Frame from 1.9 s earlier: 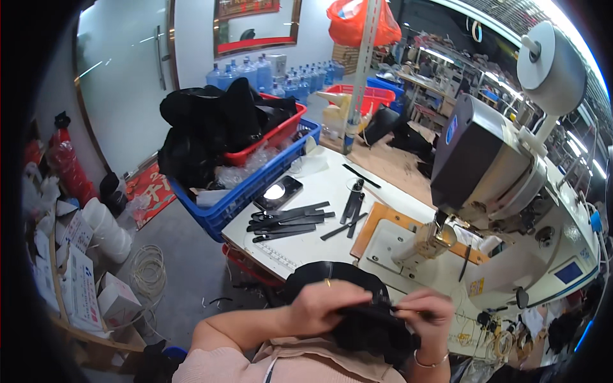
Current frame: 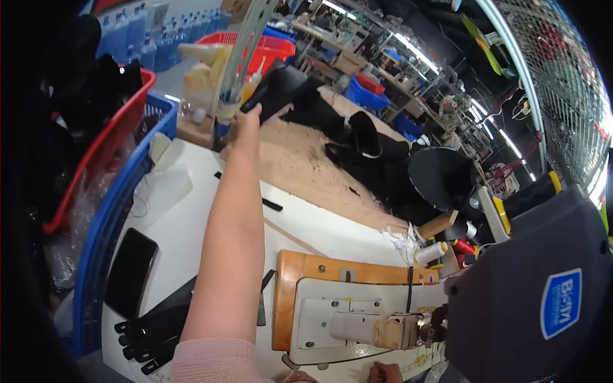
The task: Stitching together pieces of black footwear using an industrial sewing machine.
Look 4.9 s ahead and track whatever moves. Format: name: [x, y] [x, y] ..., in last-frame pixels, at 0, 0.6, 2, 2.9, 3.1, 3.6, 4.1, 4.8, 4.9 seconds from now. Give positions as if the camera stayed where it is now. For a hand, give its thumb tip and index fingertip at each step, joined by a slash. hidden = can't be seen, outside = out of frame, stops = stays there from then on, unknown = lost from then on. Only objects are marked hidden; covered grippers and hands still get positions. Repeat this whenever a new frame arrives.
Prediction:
black boot upper: [285, 91] [335, 92] outside outside outside outside outside stops
small thread snips: hidden [373, 363] [380, 373] outside [377, 378] [374, 374] outside [365, 376] [368, 377]
left hand: [246, 100]/[234, 100] [292, 77]/[304, 73] outside/[330, 350] [341, 380]/[341, 370] [341, 379]/[340, 370] outside/[341, 377] outside outside outside
right hand: [371, 368]/[372, 363] [365, 360]/[369, 351] [364, 376]/[374, 373] outside [361, 382]/[368, 379] [356, 382]/[366, 374] outside outside outside

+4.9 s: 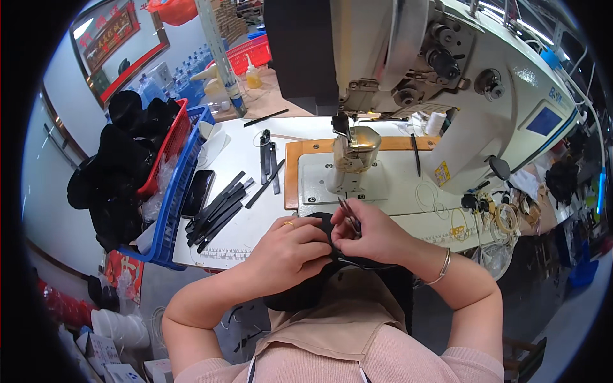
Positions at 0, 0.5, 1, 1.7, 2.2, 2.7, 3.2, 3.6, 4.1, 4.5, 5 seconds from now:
black boot upper: [321, 270] [314, 269] [314, 261] [312, 271] [311, 195] [309, 163] [323, 170] [321, 170] [320, 171] [317, 171] [328, 166]
small thread snips: [350, 214] [350, 239] [354, 245] [351, 241] [372, 172] [370, 170] [380, 176] [377, 176] stops
left hand: [323, 261]/[327, 252] [324, 254]/[324, 242] [327, 254]/[316, 230] [328, 253]/[326, 239] [311, 233]/[300, 215] [290, 133]/[283, 125] unknown
right hand: [337, 246]/[337, 228] [338, 256]/[342, 240] [338, 252]/[343, 246] [337, 243]/[339, 236] [347, 180]/[347, 185] [348, 165]/[348, 172] [358, 169]/[363, 172] [356, 173]/[359, 175] [353, 173]/[361, 180] [352, 177]/[353, 177] [354, 173]/[354, 173]

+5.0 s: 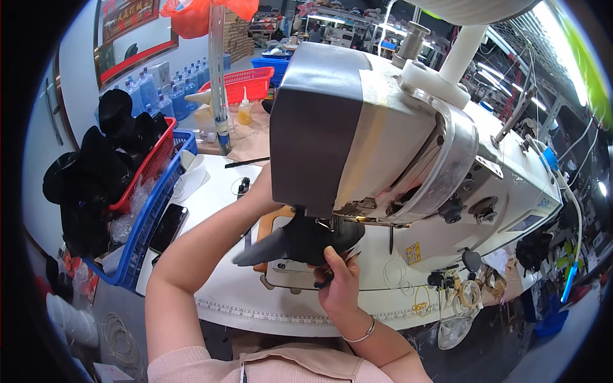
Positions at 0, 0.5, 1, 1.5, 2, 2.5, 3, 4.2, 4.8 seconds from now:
black boot upper: [305, 239] [317, 224] [326, 227] [329, 223] [325, 221] [323, 225] [321, 227] [325, 217] [324, 227]
small thread snips: [349, 256] [350, 252] [360, 251] [360, 246] [360, 247] [358, 259] [358, 253] hidden [355, 254]
left hand: [315, 186]/[315, 167] [310, 253]/[326, 236] [315, 257]/[329, 235] [316, 246]/[325, 233] [316, 251]/[328, 242] [315, 252]/[326, 248] [317, 247]/[327, 243] [316, 231]/[318, 228] [310, 255]/[319, 249]
right hand: [329, 250]/[329, 249] [331, 244]/[332, 250] [347, 242]/[339, 251] [338, 239]/[339, 248] [340, 242]/[342, 251] [358, 247]/[352, 234] [359, 241]/[351, 228] [358, 226]/[353, 215] [357, 239]/[349, 230]

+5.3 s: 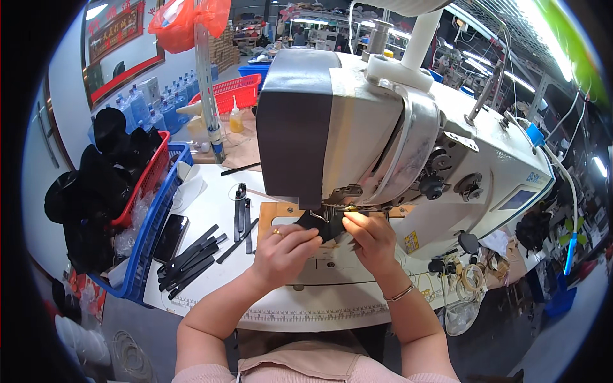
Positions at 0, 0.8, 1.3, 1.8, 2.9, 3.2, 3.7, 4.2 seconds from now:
black boot upper: [323, 224] [326, 218] [320, 213] [311, 198] [291, 203] stops
small thread snips: [353, 245] [354, 235] [360, 227] [367, 220] [367, 229] [374, 229] stops
left hand: [309, 247]/[318, 239] [314, 234]/[317, 230] [310, 229]/[315, 225] [309, 232]/[307, 215] [177, 263]/[166, 249] [177, 263]/[168, 250] unknown
right hand: [352, 233]/[346, 221] [354, 225]/[344, 214] [348, 218]/[341, 207] [371, 213]/[357, 205] [359, 222]/[359, 216] [365, 226]/[364, 219] stops

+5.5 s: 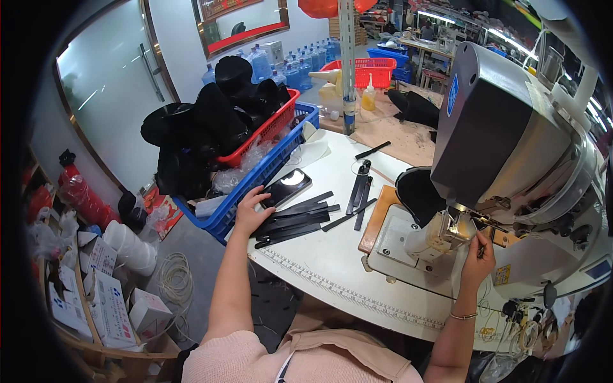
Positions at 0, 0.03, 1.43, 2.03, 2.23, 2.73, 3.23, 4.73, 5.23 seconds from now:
black boot upper: [419, 193] [419, 193] [409, 208] [414, 231] [415, 231] [414, 233] [414, 233] [442, 228] [454, 228]
small thread snips: [480, 249] [481, 250] hidden [468, 260] [467, 263] [465, 265] [467, 265] [465, 279] [464, 280]
left hand: [273, 210]/[269, 195] [273, 210]/[269, 195] [423, 209]/[421, 193] [425, 251]/[423, 228] [428, 244]/[428, 234] [427, 245]/[427, 230] [423, 249]/[423, 233] [431, 249]/[447, 250] [437, 243]/[448, 238]
right hand: [475, 238]/[476, 232] [476, 238]/[477, 232] [470, 232]/[470, 224] [471, 248]/[470, 231] [472, 250]/[470, 231] [466, 251]/[469, 233] [469, 252]/[469, 235] [454, 262]/[456, 258] [452, 268]/[461, 254]

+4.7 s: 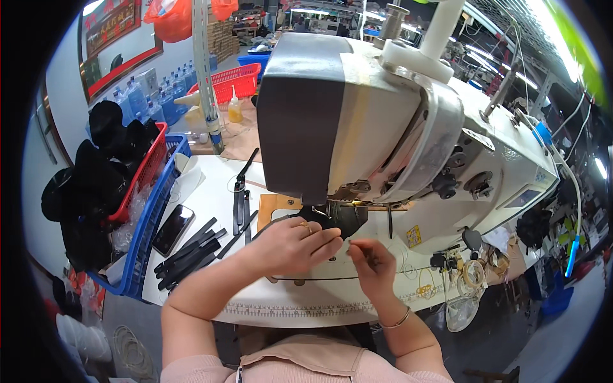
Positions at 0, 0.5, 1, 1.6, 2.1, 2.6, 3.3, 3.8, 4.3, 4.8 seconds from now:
black boot upper: [321, 222] [333, 218] [334, 215] [332, 212] [322, 226] [326, 221] [328, 213] [320, 210] [379, 230] [377, 242]
small thread snips: [369, 259] [368, 260] hidden hidden [361, 243] [361, 234] hidden hidden [348, 287] [435, 273]
left hand: [319, 245]/[335, 241] [323, 237]/[331, 230] [319, 235]/[330, 229] [316, 236]/[326, 230] [314, 255]/[327, 239] [316, 244]/[326, 229] [315, 237]/[321, 227] [306, 225]/[315, 221] [328, 250]/[331, 248] [322, 225]/[319, 232]
right hand: [351, 247]/[350, 243] [349, 254]/[353, 238] [337, 248]/[345, 239] [336, 236]/[344, 230] [362, 230]/[351, 216] [368, 225]/[355, 213] [356, 216]/[355, 208] [355, 203]/[361, 190] [354, 262]/[349, 258] [419, 260]/[439, 245]

